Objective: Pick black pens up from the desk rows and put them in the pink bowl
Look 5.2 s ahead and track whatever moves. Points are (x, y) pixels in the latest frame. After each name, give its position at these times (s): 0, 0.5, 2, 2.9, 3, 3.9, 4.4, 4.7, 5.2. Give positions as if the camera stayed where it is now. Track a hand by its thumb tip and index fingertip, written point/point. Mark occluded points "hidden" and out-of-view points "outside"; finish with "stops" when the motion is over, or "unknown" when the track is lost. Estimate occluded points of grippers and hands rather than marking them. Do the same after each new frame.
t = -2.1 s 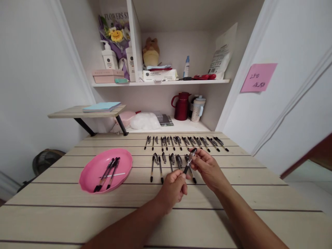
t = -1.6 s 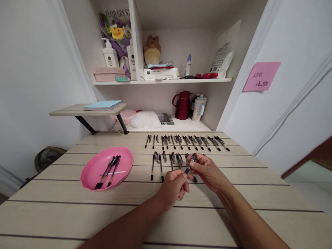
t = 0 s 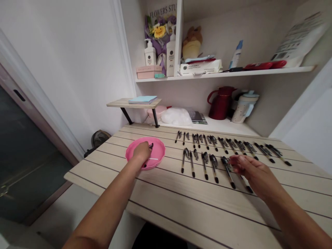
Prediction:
black pen: (245, 180) (245, 180) (210, 179) (219, 175) (220, 175) stops
left hand: (150, 149)/(149, 151) (190, 156)/(191, 157) (218, 168)/(222, 176) (224, 174)/(228, 182) (224, 174)/(228, 182) (223, 173)/(228, 182) stops
right hand: (238, 157)/(231, 158) (265, 169)/(268, 175) (263, 178)/(262, 174) (230, 160)/(230, 157) (231, 160)/(230, 155) (230, 162)/(226, 164) stops

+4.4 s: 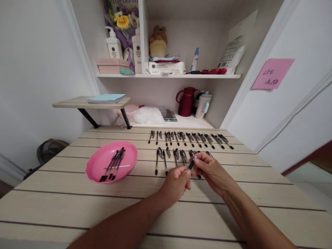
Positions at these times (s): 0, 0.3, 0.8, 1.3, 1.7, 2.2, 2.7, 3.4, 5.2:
black pen: (189, 168) (189, 169) (190, 169) (189, 169) (188, 169) (189, 168) (190, 166) (190, 168) (117, 157)
clear and black pen cap: hidden hidden hidden hidden hidden (210, 154) (202, 148) (198, 157) (122, 153)
left hand: (190, 171)/(195, 176) (190, 171)/(195, 177) (190, 172)/(195, 178) (190, 172)/(193, 178) (189, 172)/(192, 180) (191, 171)/(193, 178) (190, 171)/(193, 178) (191, 172)/(194, 179) (117, 161)/(116, 160)
right hand: (196, 159)/(194, 160) (195, 159)/(193, 159) (196, 160)/(194, 160) (193, 162)/(193, 161) (194, 161)/(193, 162) (212, 157)/(211, 155) (200, 150)/(202, 152) (197, 160)/(194, 156) (226, 181)/(227, 187)

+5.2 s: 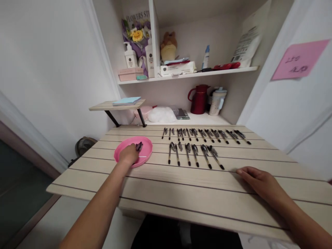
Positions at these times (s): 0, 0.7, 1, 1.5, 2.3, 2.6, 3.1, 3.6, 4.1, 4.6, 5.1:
black pen: (217, 160) (217, 160) (217, 158) (196, 155) (200, 159) (200, 154) (200, 152) (201, 150) stops
left hand: (136, 151)/(135, 151) (151, 144)/(152, 142) (196, 161)/(198, 159) (196, 146)/(198, 149) (204, 152)/(205, 156) (204, 152)/(206, 157) (203, 152)/(206, 156) (203, 153)/(205, 158) stops
right hand: (238, 172)/(240, 178) (235, 169)/(236, 176) (218, 161)/(222, 165) (212, 155)/(213, 158) (214, 147)/(213, 146) (207, 140)/(205, 140) (205, 140)/(203, 142) (204, 143)/(203, 147) (206, 144)/(203, 146) (206, 145)/(201, 145) (207, 146)/(204, 146)

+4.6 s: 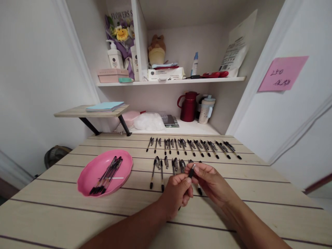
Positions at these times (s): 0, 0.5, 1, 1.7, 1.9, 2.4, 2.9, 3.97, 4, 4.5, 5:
black pen: (189, 177) (190, 177) (190, 177) (191, 176) (190, 176) (190, 175) (191, 175) (179, 171) (179, 170) (175, 166) (175, 162)
clear and black pen cap: (202, 166) (202, 166) (202, 166) (202, 166) (202, 166) (202, 166) (202, 166) (202, 166) (201, 166) (192, 141) (187, 141)
left hand: (191, 178)/(195, 184) (192, 178)/(195, 184) (192, 179)/(193, 192) (192, 178)/(197, 185) (192, 178)/(195, 187) (191, 176)/(194, 184) (192, 178)/(194, 186) (183, 165)/(187, 167) (182, 163)/(186, 166) (178, 160)/(182, 163) (178, 160)/(181, 163)
right hand: (194, 169)/(188, 167) (195, 170)/(191, 168) (196, 170)/(197, 172) (196, 168)/(192, 169) (195, 168)/(195, 173) (195, 169)/(192, 168) (194, 169)/(192, 168) (200, 160)/(202, 163) (201, 163)/(203, 164) (188, 144)/(188, 144) (185, 141)/(183, 142)

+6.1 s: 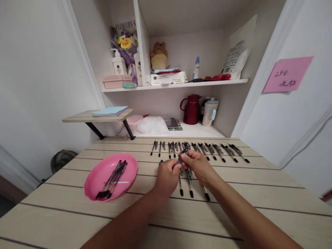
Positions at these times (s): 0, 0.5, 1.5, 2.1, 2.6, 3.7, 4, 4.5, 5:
black pen: (180, 161) (135, 153) (110, 178) (113, 177) stops
black pen: (205, 191) (205, 191) (205, 191) (203, 186) (204, 180) (197, 173) stops
clear and black pen cap: (184, 152) (140, 148) hidden hidden hidden hidden hidden hidden hidden
left hand: (180, 167)/(181, 172) (137, 157)/(138, 159) (122, 157)/(121, 162) (207, 187)/(199, 172) (197, 185)/(197, 179) (194, 181)/(192, 175) (194, 182)/(192, 175) stops
right hand: (180, 155)/(183, 161) (202, 160)/(204, 165) (208, 175)/(209, 179) (209, 164)/(211, 167) (209, 157)/(211, 155) (202, 160)/(203, 155) (202, 160)/(202, 155) (204, 159)/(198, 156) (203, 160)/(201, 163)

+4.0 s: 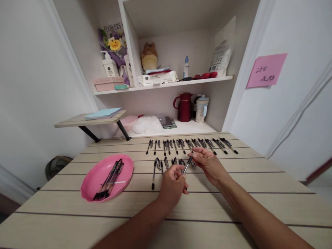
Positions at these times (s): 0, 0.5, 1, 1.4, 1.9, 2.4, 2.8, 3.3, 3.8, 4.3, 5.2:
clear and black pen cap: hidden hidden hidden hidden hidden hidden hidden (196, 159) (200, 149) (199, 150) (192, 158)
right hand: (193, 155)/(194, 150) (195, 153)/(190, 151) (194, 154)/(193, 157) (196, 154)/(192, 155) (194, 156)/(192, 158) (194, 155)/(190, 155) (196, 152)/(192, 155) (195, 160)/(194, 160) (200, 148)/(202, 148) (198, 150)/(198, 146) (188, 162)/(187, 162)

